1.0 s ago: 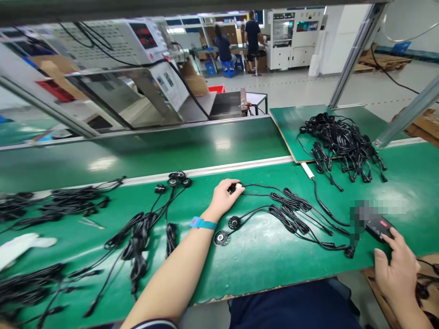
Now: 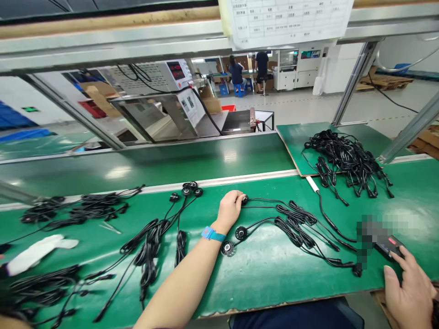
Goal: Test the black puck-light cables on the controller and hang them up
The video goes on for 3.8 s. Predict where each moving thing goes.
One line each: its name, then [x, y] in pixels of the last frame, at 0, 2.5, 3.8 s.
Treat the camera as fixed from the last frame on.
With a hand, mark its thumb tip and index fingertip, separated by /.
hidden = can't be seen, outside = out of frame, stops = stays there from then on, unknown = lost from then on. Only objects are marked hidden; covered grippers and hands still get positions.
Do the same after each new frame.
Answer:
black puck-light cable: [302, 233] [296, 227] [294, 223]
left hand: [244, 196]/[244, 199] [339, 277]/[338, 239] [248, 289]/[251, 279]
right hand: [386, 267]/[389, 252] [363, 247]/[366, 240] [291, 237]/[300, 216]

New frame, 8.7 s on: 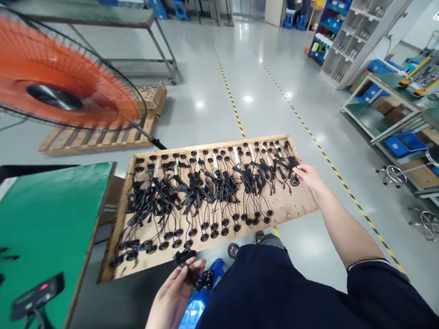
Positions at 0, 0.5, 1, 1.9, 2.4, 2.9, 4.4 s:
black puck-light cable: [289, 170] [268, 172] [251, 178] stops
black puck-light cable: [195, 272] [214, 256] [227, 257] [240, 238] [275, 168] [268, 174] [280, 163]
black puck-light cable: [195, 272] [211, 261] [226, 259] [255, 258] [222, 294] [220, 289] [279, 176]
black puck-light cable: [195, 272] [209, 265] [225, 260] [254, 258] [221, 295] [218, 291] [257, 245]
left hand: [189, 266]/[193, 259] [210, 278]/[208, 283] [229, 261]/[229, 263] [242, 249]/[241, 249] [215, 299]/[216, 293] [218, 302]/[219, 300] [261, 245]/[260, 251]
right hand: [292, 170]/[293, 174] [270, 198]/[272, 196] [259, 218]/[258, 216] [262, 232]/[265, 232] [274, 172]/[271, 173] [272, 208]/[274, 207] [275, 178]/[274, 185]

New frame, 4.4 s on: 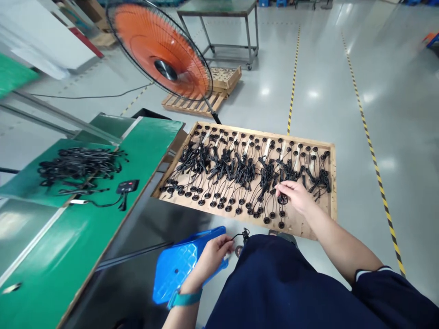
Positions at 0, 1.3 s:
black puck-light cable: [284, 187] [296, 178]
black puck-light cable: [233, 239] [243, 215]
left hand: [236, 242]/[234, 246] [243, 215]/[240, 218]
right hand: [278, 186]/[276, 194] [265, 221]/[265, 217]

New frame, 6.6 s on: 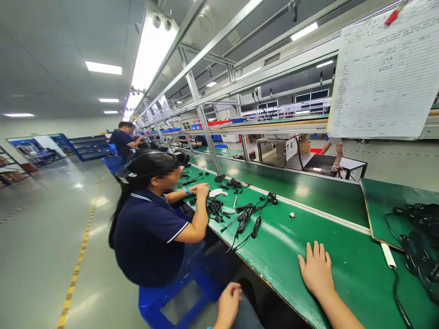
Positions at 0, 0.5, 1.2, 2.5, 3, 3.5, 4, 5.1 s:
black puck-light cable: hidden hidden hidden [307, 264] [312, 270] [317, 293] [321, 306] [321, 306]
black puck-light cable: hidden hidden hidden [314, 252] [320, 257] [322, 256] [322, 256] [329, 246]
black puck-light cable: hidden hidden hidden [313, 259] [316, 264] [317, 266] [312, 263] [322, 258]
black puck-light cable: hidden hidden hidden [310, 261] [314, 268] [313, 268] [310, 261] [322, 243]
right hand: [301, 257]/[309, 246] [296, 259]/[301, 244] [298, 256]/[301, 247] [320, 282]/[321, 254] [327, 270]/[333, 272] [316, 303]/[319, 297] [313, 279]/[315, 277] [334, 253]/[334, 251]

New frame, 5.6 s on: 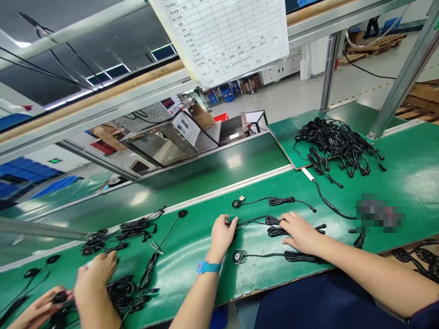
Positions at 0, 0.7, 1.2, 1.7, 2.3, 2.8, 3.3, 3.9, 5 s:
small silver metal piece: [241, 198] [241, 198] [241, 198] [241, 198] [241, 196] [234, 254] [234, 256] [231, 263] hidden
black puck-light cable: [275, 220] [279, 208] [283, 208] stops
black puck-light cable: [278, 231] [278, 231] [273, 219] [278, 223] [284, 219] stops
left hand: [236, 218]/[230, 218] [236, 214]/[236, 212] [240, 241]/[233, 234] [235, 226]/[233, 234] [222, 221]/[225, 229] [222, 223]/[226, 230] stops
right hand: [284, 240]/[283, 231] [285, 208]/[286, 209] [286, 224]/[283, 218] [284, 214]/[285, 213] [240, 195]/[241, 196] [235, 254]/[236, 257] [235, 258]/[238, 256] [233, 268]/[234, 263] [234, 266]/[238, 264]

